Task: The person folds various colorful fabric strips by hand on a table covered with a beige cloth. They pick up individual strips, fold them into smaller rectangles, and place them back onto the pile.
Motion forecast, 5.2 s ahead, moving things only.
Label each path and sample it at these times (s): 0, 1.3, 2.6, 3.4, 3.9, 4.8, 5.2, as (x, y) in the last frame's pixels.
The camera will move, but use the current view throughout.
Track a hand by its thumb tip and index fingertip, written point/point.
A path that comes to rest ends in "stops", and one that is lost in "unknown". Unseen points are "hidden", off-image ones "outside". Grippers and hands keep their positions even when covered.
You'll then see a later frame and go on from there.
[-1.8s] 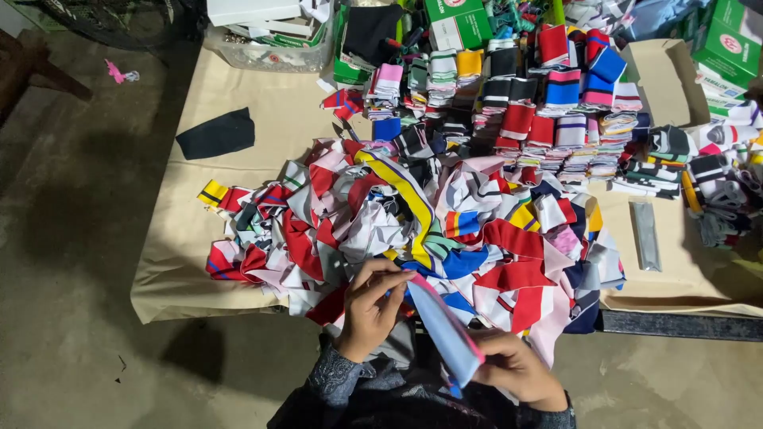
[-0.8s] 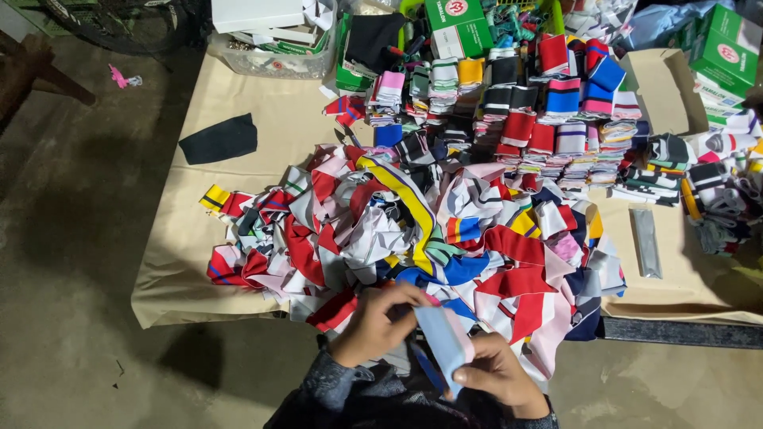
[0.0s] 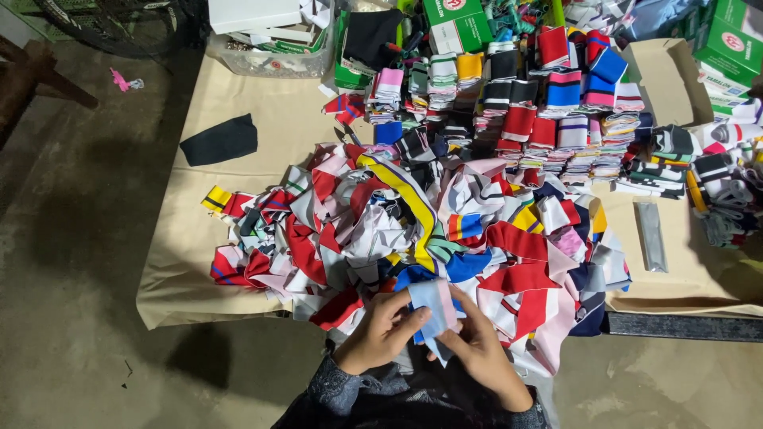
blue fabric strip with pink and black stripes and pale reverse: (433, 310) (430, 356) (425, 354) (434, 322) (438, 309) (434, 315) (435, 327)
left hand: (428, 314)/(436, 312) (439, 354)/(441, 334) (437, 349)/(444, 346) (407, 313)/(409, 315) (401, 304)/(406, 306) (431, 320)/(434, 321) (436, 325)/(436, 321)
right hand: (437, 331)/(442, 285) (447, 348)/(437, 341) (442, 345)/(428, 320) (466, 326)/(462, 335) (474, 309)/(466, 312) (451, 308)/(442, 304) (444, 318)/(438, 313)

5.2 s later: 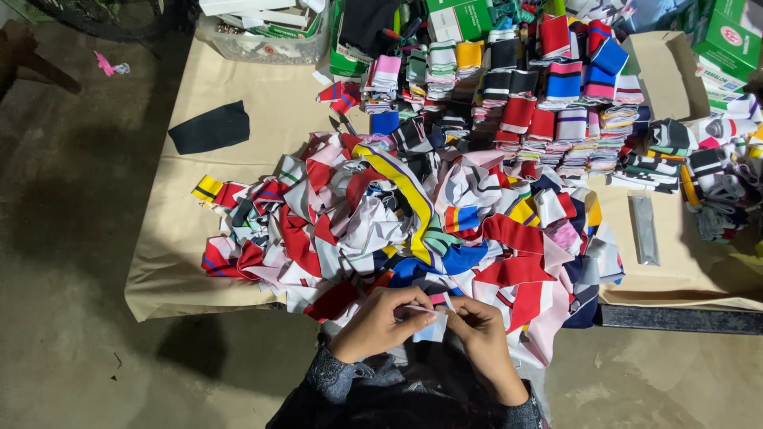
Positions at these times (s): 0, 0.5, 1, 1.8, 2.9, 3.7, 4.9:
blue fabric strip with pink and black stripes and pale reverse: (432, 321) (425, 322) (424, 327) (433, 319) (434, 318) (435, 313) (440, 305)
left hand: (434, 319)/(434, 315) (430, 318)/(427, 312) (430, 322)/(423, 316) (423, 311)/(422, 309) (425, 309)/(426, 306) (428, 305)/(427, 302) (422, 300)/(420, 300)
right hand: (441, 312)/(435, 306) (434, 316)/(428, 317) (434, 320)/(429, 324) (456, 305)/(454, 314) (451, 310)/(448, 309) (453, 303)/(452, 311) (469, 288)/(475, 312)

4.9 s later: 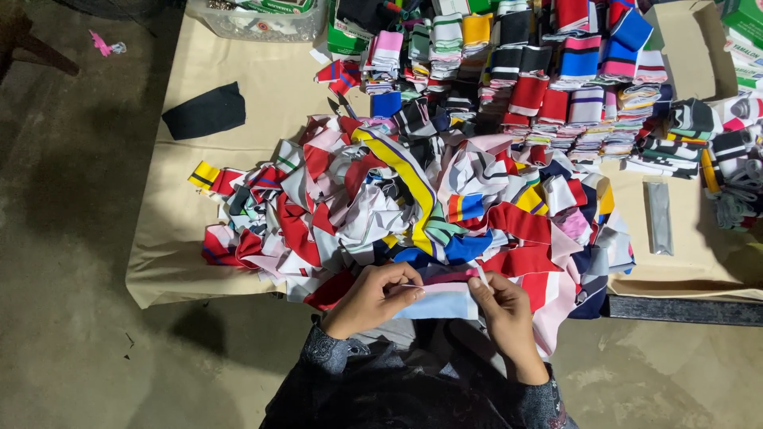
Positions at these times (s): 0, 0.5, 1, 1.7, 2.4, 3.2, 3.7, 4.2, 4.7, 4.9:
blue fabric strip with pink and black stripes and pale reverse: (441, 298) (436, 316) (434, 316) (433, 316) (432, 313) (440, 295) stops
left hand: (422, 293)/(421, 292) (441, 312)/(437, 312) (435, 314)/(434, 309) (436, 316)/(434, 312) (433, 310)/(430, 308) (430, 302)/(428, 296) (427, 301)/(425, 298) stops
right hand: (472, 280)/(477, 304) (447, 297)/(443, 305) (442, 306)/(437, 313) (450, 302)/(446, 314) (451, 296)/(447, 306) (468, 272)/(464, 281) (463, 275)/(460, 283) stops

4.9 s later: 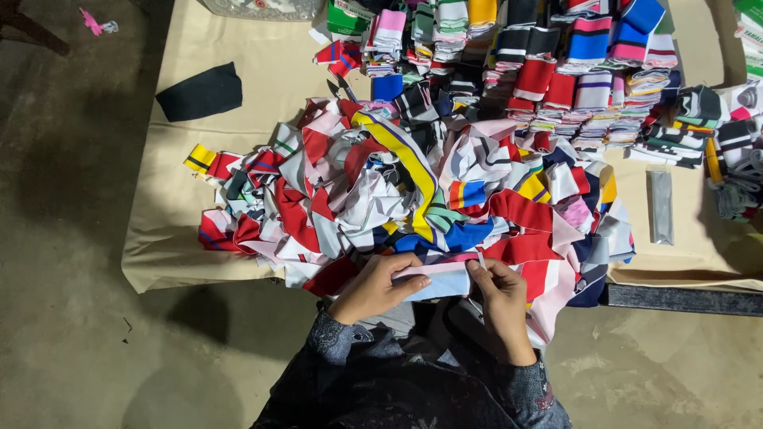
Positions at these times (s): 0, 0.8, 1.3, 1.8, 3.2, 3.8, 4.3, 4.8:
blue fabric strip with pink and black stripes and pale reverse: (439, 280) (437, 275) (455, 266) (465, 276) (450, 289) (451, 249) (440, 244) (438, 236)
left hand: (430, 281)/(424, 282) (422, 267)/(420, 277) (417, 270)/(417, 275) (408, 290)/(410, 288) (382, 287)/(388, 285) (381, 241)/(378, 237) (395, 234)/(398, 226) (360, 221)/(360, 214)
right hand: (465, 259)/(462, 264) (466, 253)/(461, 264) (510, 244)/(500, 253) (555, 245)/(543, 251) (516, 298)/(521, 274) (527, 256)/(526, 255) (480, 242)/(486, 239) (519, 248)/(524, 237)

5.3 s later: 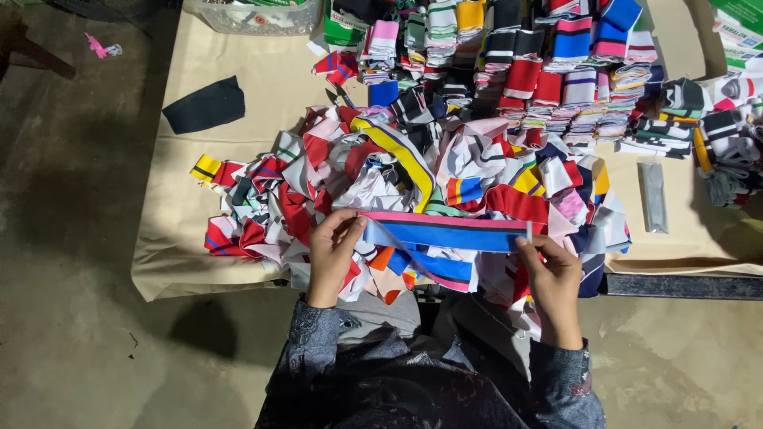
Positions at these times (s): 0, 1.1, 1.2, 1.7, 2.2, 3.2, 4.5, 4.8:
blue fabric strip with pink and black stripes and pale reverse: (444, 235) (443, 285) (432, 279) (409, 292) (378, 282) (450, 283) (447, 246) (447, 257)
left hand: (364, 220)/(362, 214) (421, 269)/(436, 311) (399, 242)/(449, 225) (357, 241)/(382, 242) (254, 234)/(253, 211) (423, 279)/(404, 294) (434, 227)/(442, 217) (441, 241)/(449, 230)
right hand: (520, 239)/(517, 241) (439, 292)/(429, 285) (444, 306)/(428, 297) (458, 328)/(448, 327) (483, 322)/(475, 316) (500, 280)/(495, 279) (477, 255)/(478, 248) (459, 244)/(458, 237)

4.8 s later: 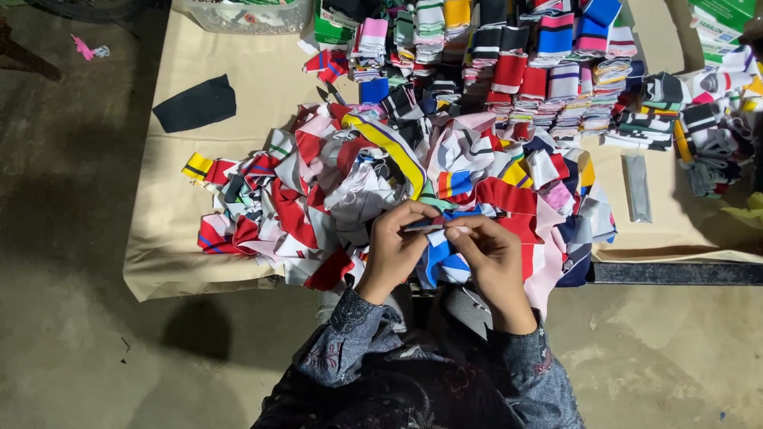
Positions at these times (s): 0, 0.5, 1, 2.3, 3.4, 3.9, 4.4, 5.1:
blue fabric strip with pink and black stripes and pale reverse: (436, 242) (440, 246) (432, 249) (408, 294) (417, 173) (423, 170) stops
left hand: (431, 227)/(437, 216) (438, 226)/(444, 236) (433, 236)/(442, 237) (342, 273)/(346, 259) (339, 161)/(346, 158) stops
right hand: (448, 229)/(446, 222) (443, 225)/(452, 236) (432, 237)/(438, 241) (464, 315)/(460, 297) (477, 173)/(484, 171) (484, 163)/(489, 160) (488, 162)/(493, 161) (491, 161)/(495, 161)

